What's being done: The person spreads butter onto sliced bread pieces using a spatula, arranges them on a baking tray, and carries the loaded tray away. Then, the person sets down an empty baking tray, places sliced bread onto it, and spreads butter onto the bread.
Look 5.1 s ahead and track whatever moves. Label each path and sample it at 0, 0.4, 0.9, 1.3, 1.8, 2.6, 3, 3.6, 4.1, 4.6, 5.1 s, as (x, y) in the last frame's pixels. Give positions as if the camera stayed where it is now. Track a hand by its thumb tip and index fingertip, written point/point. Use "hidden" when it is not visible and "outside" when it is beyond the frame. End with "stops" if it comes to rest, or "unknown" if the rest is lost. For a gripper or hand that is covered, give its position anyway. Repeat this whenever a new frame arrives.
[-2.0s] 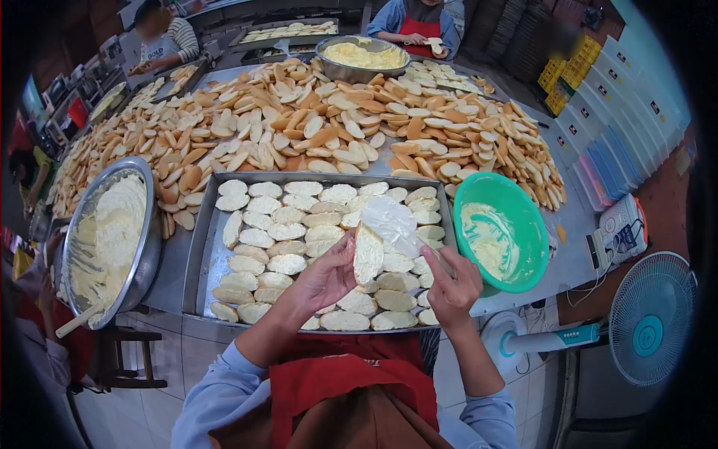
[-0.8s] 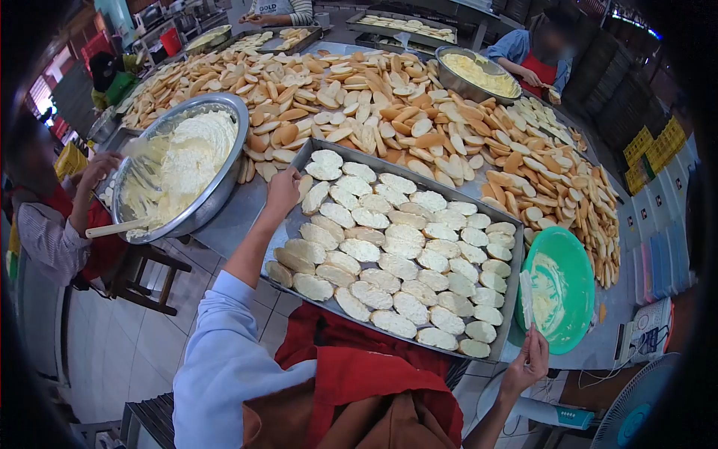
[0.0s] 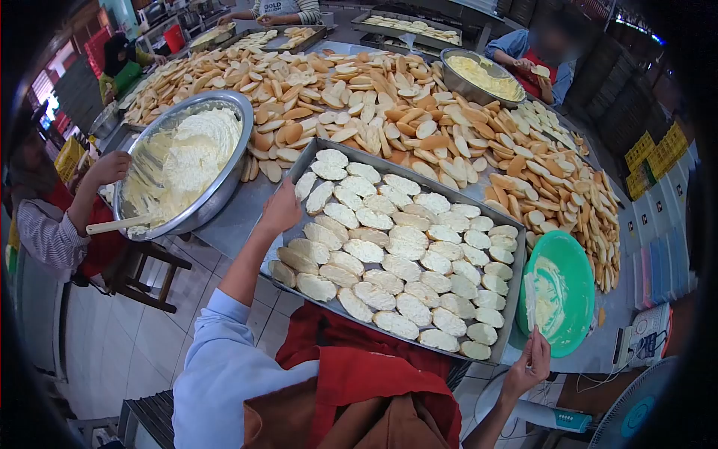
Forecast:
clear plastic spatula: (531, 304) (529, 302) (527, 300) (548, 301) (560, 304) (550, 310) (563, 301) (530, 301) (514, 305) (528, 278) (530, 292)
oval bread slice: hidden hidden hidden hidden (436, 124) (465, 172) (523, 239) (521, 261) (510, 263) (458, 271) (288, 219)
left hand: (295, 199)/(288, 179) (299, 189)/(293, 168) (325, 183)/(345, 168) (351, 168)/(359, 160) (435, 145)/(431, 141) (463, 175)/(459, 163) (509, 226)/(509, 219) (504, 253)/(508, 244) (495, 255)/(497, 240) (439, 267)/(451, 251) (286, 210)/(286, 206)
right hand: (531, 341)/(538, 327) (531, 339)/(538, 324) (530, 336)/(536, 321) (546, 334)/(554, 321) (565, 330)/(568, 317) (558, 323)/(557, 316) (563, 330)/(564, 322) (533, 351)/(544, 328) (517, 356)/(526, 336) (527, 327)/(535, 304) (528, 334)/(535, 315)

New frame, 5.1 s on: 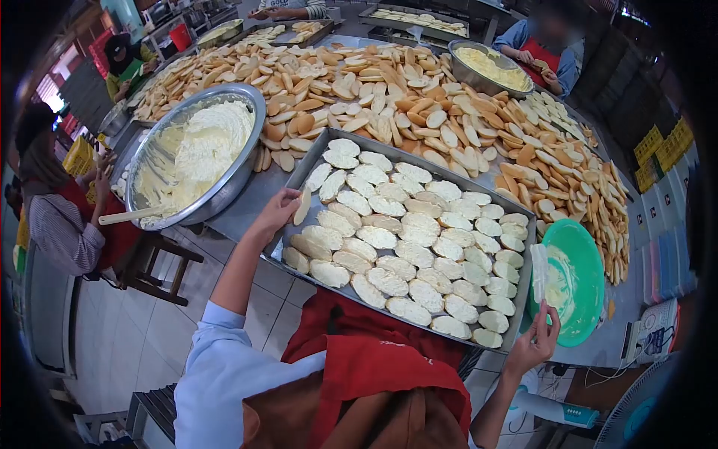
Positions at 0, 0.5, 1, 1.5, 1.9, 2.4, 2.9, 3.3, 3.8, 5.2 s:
clear plastic spatula: (541, 277) (536, 282) (558, 286) (574, 305) (567, 305) (552, 282) (553, 303) (552, 307) (555, 326) (517, 270)
oval bread slice: hidden hidden hidden hidden (429, 125) (463, 175) (482, 228) (505, 248) (515, 255) (519, 240)
left hand: (299, 197)/(299, 194) (305, 206)/(300, 205) (389, 167)/(381, 164) (430, 136)/(425, 132) (422, 139)/(420, 131) (457, 179)/(460, 162) (473, 239)/(478, 214) (496, 257)/(502, 233) (508, 263)/(510, 242) (511, 253)/(515, 225)
right hand: (539, 320)/(546, 300) (536, 321)/(543, 303) (557, 317)/(565, 302) (573, 335)/(582, 320) (574, 316)/(580, 303) (568, 296)/(568, 287) (573, 323)/(574, 314) (570, 323)/(569, 317) (579, 341)/(580, 333) (543, 328)/(552, 308)

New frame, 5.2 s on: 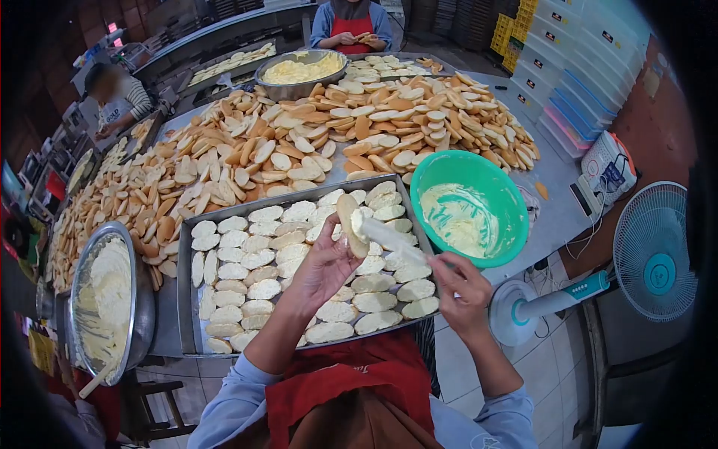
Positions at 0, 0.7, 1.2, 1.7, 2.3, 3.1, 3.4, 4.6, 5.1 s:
clear plastic spatula: (393, 240) (390, 207) (369, 260) (422, 245) (491, 249) stops
oval bread slice: (352, 226) (358, 240) (334, 222) (296, 241) (210, 310) (234, 326) (227, 322) (208, 303) (208, 303)
left hand: (345, 244)/(345, 212) (338, 256)/(350, 225) (325, 247)/(321, 210) (272, 267)/(273, 236) (187, 328)/(194, 304) (193, 333)/(211, 318) (186, 328)/(204, 315) (155, 327)/(177, 324) (163, 317)/(178, 320)
right hand: (444, 279)/(432, 261) (435, 248)/(420, 229) (427, 295)/(401, 274) (454, 278)/(440, 262) (381, 246)/(374, 235) (204, 306)/(209, 305) (195, 301)/(202, 301) (190, 274)/(199, 272) (207, 253)/(213, 254)

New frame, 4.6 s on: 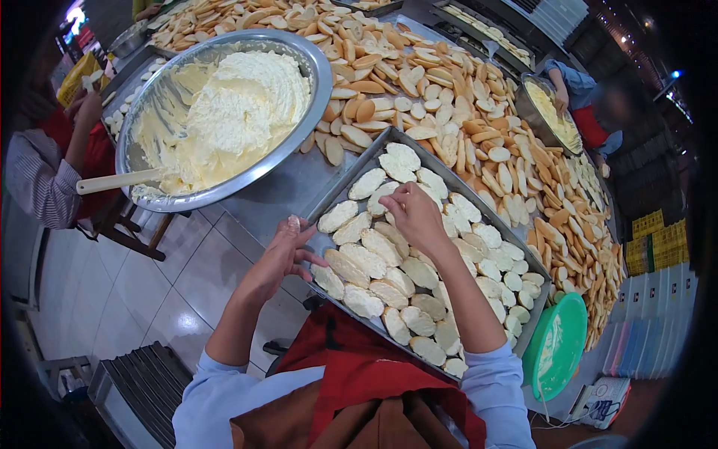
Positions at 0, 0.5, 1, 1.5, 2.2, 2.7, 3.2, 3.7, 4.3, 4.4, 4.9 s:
clear plastic spatula: (541, 384) (541, 384) (537, 384) (555, 372) (557, 353) (543, 357) (548, 367) (553, 367) (546, 350) (548, 344) (549, 353)
oval bread slice: hidden hidden hidden hidden hidden (521, 214) (540, 222) (548, 296) (553, 333) (554, 334) (555, 326)
left hand: (291, 216)/(307, 223) (318, 217)/(318, 224) (419, 231)/(421, 237) (526, 211)/(524, 206) (520, 206)/(537, 208) (512, 210)/(523, 212) (547, 219)/(539, 218) (552, 287)/(550, 295) (555, 326)/(553, 328) (557, 327)/(554, 327) (556, 323)/(556, 320)
right hand: (385, 200)/(389, 204) (455, 224)/(445, 222) (536, 410)/(544, 403) (562, 395)/(561, 394) (564, 375)/(565, 368) (553, 372)/(551, 363) (557, 382)/(556, 376) (553, 387)/(552, 380) (538, 377)/(550, 369) (538, 375)/(549, 368) (541, 398)/(558, 384)

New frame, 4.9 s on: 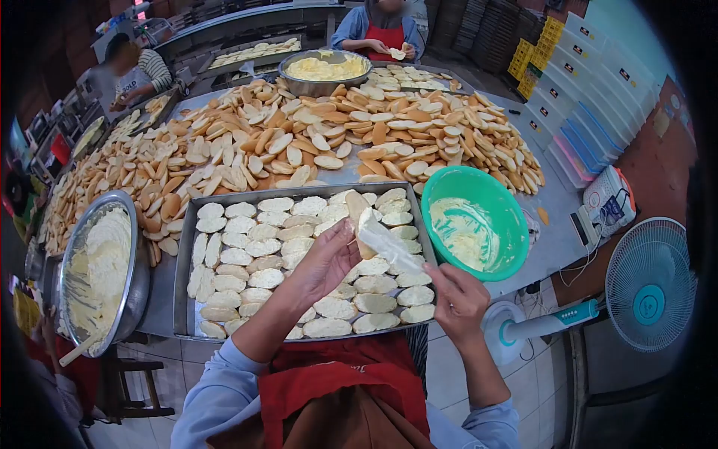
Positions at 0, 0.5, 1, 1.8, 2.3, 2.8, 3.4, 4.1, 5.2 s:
clear plastic spatula: (394, 248) (386, 234) (481, 263) (467, 282) stops
oval bread slice: (361, 224) (366, 252) (334, 250) (224, 299) (186, 296) (187, 317) stops
left hand: (348, 223)/(364, 218) (348, 241)/(360, 226) (319, 252)/(326, 228) (225, 312)/(205, 295) (158, 340)/(139, 335) (150, 352)/(136, 348) unknown
right hand: (449, 290)/(436, 265) (432, 277)/(416, 255) (503, 280)/(498, 269) (254, 297)/(252, 301) (191, 276)/(202, 279) (186, 299)/(194, 296) (190, 296)/(192, 297) (208, 265)/(208, 266) (203, 249)/(187, 249)

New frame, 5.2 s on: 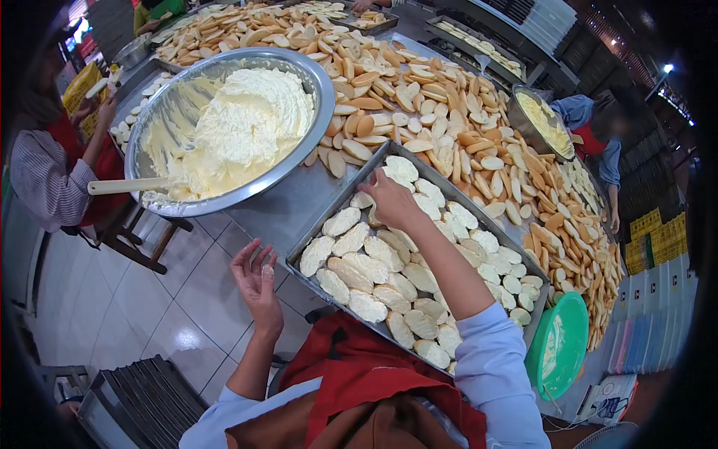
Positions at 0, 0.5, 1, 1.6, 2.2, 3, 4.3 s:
right hand: (385, 203)/(363, 186) (392, 196)/(373, 185) (385, 199)/(365, 190) (405, 188)/(394, 168) (407, 199)/(389, 188) (411, 208)/(395, 196) (482, 269)/(495, 246)

